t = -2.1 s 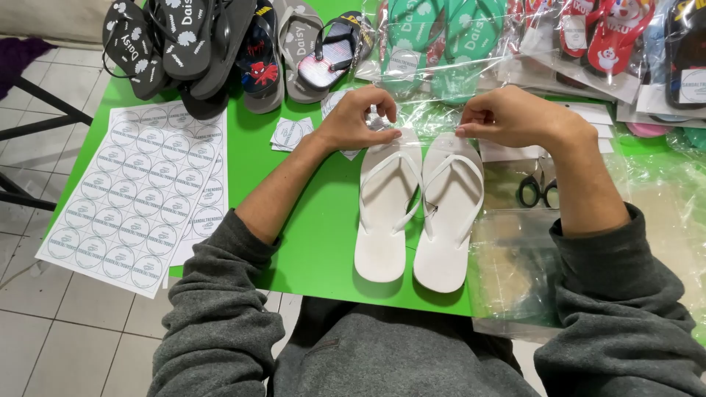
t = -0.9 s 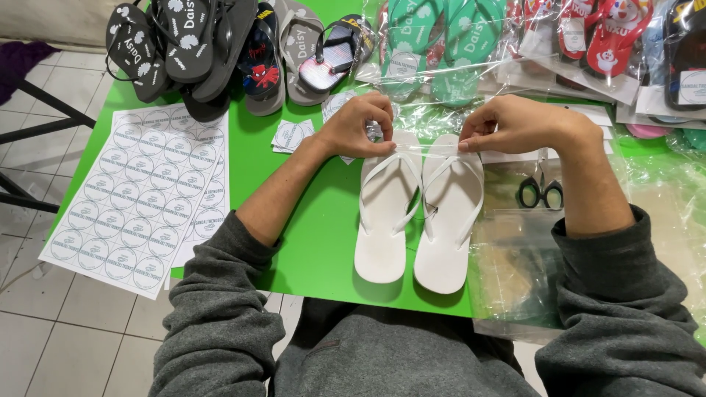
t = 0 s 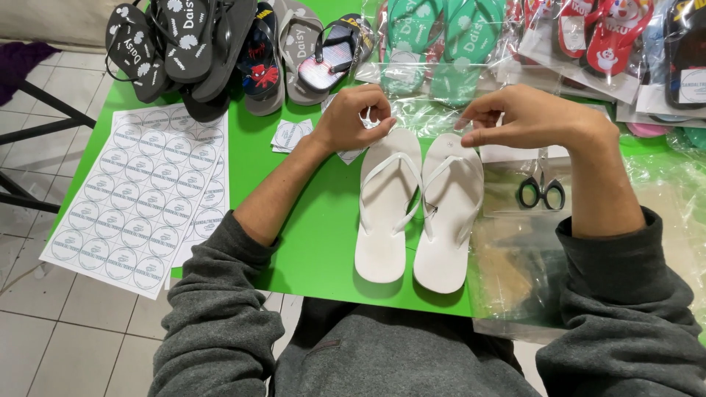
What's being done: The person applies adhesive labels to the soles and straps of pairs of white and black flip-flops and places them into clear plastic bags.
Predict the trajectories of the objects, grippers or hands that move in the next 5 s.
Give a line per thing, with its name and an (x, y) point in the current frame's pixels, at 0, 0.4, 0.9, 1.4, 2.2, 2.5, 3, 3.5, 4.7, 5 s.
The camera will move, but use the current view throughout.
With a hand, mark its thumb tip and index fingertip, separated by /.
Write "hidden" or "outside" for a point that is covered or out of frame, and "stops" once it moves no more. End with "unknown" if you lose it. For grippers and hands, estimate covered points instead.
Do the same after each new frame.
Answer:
clear plastic bag: (432, 64) (432, 57) (429, 57) (432, 68) (430, 66) (429, 65) (431, 61) (436, 54) (452, 25) (453, 41)
left hand: (392, 119)/(382, 121) (382, 121)/(377, 123) (382, 106)/(376, 110) (390, 105)/(396, 111) (401, 123)/(418, 100) (395, 105)/(424, 98) (390, 97)/(413, 103) (377, 96)/(410, 68) (353, 75)/(403, 24) (363, 103)/(402, 51)
right hand: (460, 142)/(466, 140) (472, 113)/(465, 112) (472, 138)/(465, 140) (467, 156)/(467, 158) (461, 161)/(465, 163) (464, 164)/(463, 164) (458, 154)/(474, 155) (468, 144)/(475, 110) (472, 103)/(503, 31) (459, 121)/(480, 77)

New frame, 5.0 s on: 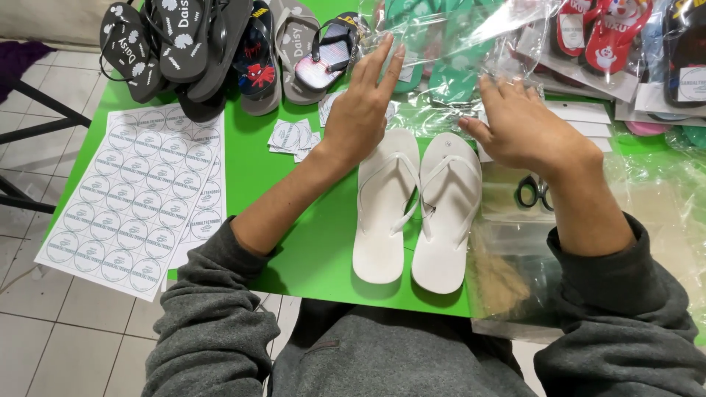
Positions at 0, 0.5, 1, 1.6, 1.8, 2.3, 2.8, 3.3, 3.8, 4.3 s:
pair of white flip-flops: (415, 211) (415, 211) (415, 211) (415, 211) (413, 211) (428, 214) (445, 188) (440, 164) (439, 160) (439, 148)
clear plastic bag: (452, 39) (432, 43) (430, 45) (430, 41) (428, 42) (428, 41) (439, 41) stops
left hand: (362, 101)/(400, 48) (344, 94)/(385, 33) (355, 106)/(400, 54) (356, 106)/(400, 55) (355, 105)/(401, 55) (354, 104)/(404, 56) (372, 108)/(418, 66) (384, 103)/(408, 55) (381, 108)/(421, 69) (363, 112)/(424, 73)
right hand: (458, 120)/(480, 75) (458, 111)/(450, 94) (452, 137)/(448, 130) (403, 197)/(450, 199) (400, 186)/(439, 197) (426, 181)/(461, 204) (453, 145)/(494, 170) (450, 127)/(483, 162) (446, 124)/(472, 155) (446, 113)/(467, 139)

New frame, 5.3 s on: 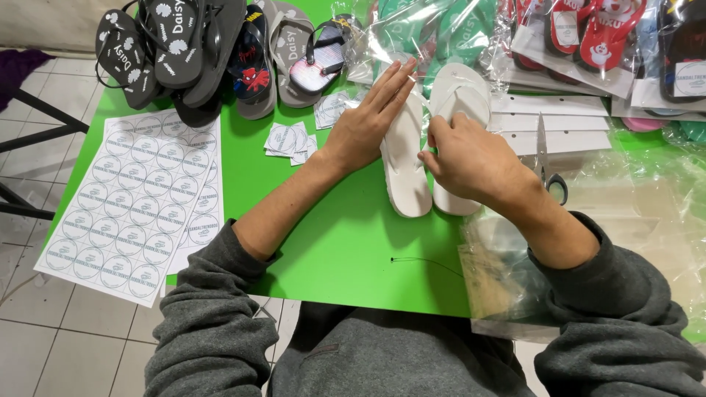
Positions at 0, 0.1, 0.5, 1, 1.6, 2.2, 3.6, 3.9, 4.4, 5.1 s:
pair of white flip-flops: (432, 140) (433, 140) (430, 133) (434, 120) (441, 113) (430, 138) (423, 139) (424, 138) (424, 145) (430, 141)
left hand: (371, 112)/(414, 77) (369, 111)/(413, 77) (362, 118)/(414, 77) (370, 127)/(420, 84) (394, 142)/(428, 85) (446, 94)/(444, 84) (515, 104)/(512, 114) (518, 104)/(515, 111) (468, 91)/(482, 87) (461, 89)/(476, 86)
right hand: (421, 152)/(438, 145) (423, 161)/(426, 135) (428, 158)/(426, 120) (425, 146)/(430, 101) (427, 132)/(438, 84) (410, 170)/(416, 148) (451, 177)/(445, 149) (393, 185)/(392, 154) (392, 181)/(401, 151) (484, 138)/(508, 156)

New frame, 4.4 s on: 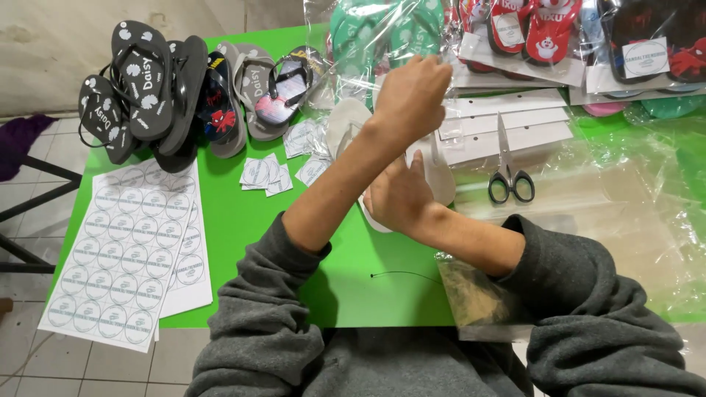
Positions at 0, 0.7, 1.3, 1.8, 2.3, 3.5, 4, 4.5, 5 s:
left hand: (423, 100)/(436, 94) (415, 99)/(428, 94) (433, 104)/(430, 102) (430, 96)/(424, 103) (428, 89)/(421, 99) (400, 88)/(409, 83) (387, 90)/(401, 87) (383, 90)/(399, 96) (381, 114)/(408, 92)
right hand: (366, 195)/(371, 164) (440, 144)/(467, 158) (447, 107)/(462, 123) (455, 104)/(459, 128) (463, 115)/(455, 134) (454, 114)/(461, 129) (476, 105)/(474, 124) (383, 179)/(375, 138) (371, 175)/(374, 134)

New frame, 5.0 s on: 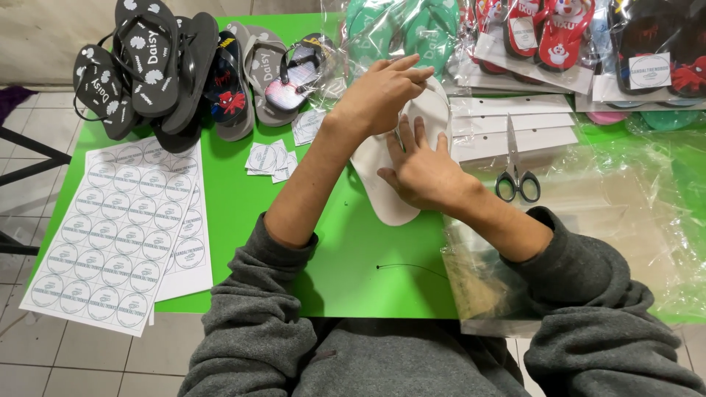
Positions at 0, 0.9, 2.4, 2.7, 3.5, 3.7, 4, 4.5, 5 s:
pair of white flip-flops: (406, 148) (412, 112) (443, 62) (437, 68) (450, 61) (454, 59) (447, 62) (435, 77) (417, 92)
clear plastic bag: (395, 53) (405, 46) (442, 27) (438, 32) (449, 33) (454, 33) (452, 33) (431, 38) (415, 52)
left hand: (394, 109)/(423, 89) (419, 117)/(435, 123) (374, 69)/(347, 6) (392, 112)/(363, 87) (385, 154)/(393, 122) (386, 164)/(399, 132) (406, 168)/(393, 116) (428, 152)/(415, 112) (444, 102)/(440, 105)
right hand: (381, 170)/(387, 129) (403, 136)/(403, 94) (421, 79)/(455, 20) (415, 85)/(444, 28) (430, 75)/(466, 19) (432, 74)/(471, 18) (423, 78)/(463, 22) (415, 103)/(433, 43) (392, 123)/(399, 67)

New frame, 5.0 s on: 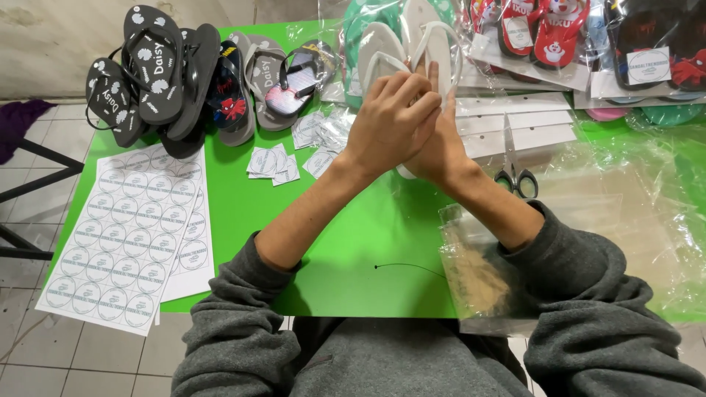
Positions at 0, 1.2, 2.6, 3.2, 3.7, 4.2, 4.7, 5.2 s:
pair of white flip-flops: (415, 94) (403, 106) (401, 89) (406, 91) (401, 101) (396, 96) (392, 99) (388, 106)
clear plastic bag: (408, 55) (399, 99) (400, 108) (402, 110) (400, 118) (397, 119) (394, 120) (390, 123)
left hand: (437, 102)/(433, 105) (415, 233)/(416, 210) (457, 247)/(434, 182) (455, 250)/(432, 203) (454, 249)/(434, 205) (456, 249)/(433, 219) stops
right hand: (390, 125)/(394, 70) (389, 126)/(392, 95) (386, 115)/(395, 68) (384, 119)/(399, 70) (379, 124)/(392, 80) (380, 121)/(389, 77) (377, 123)/(385, 80) (370, 133)/(377, 91)

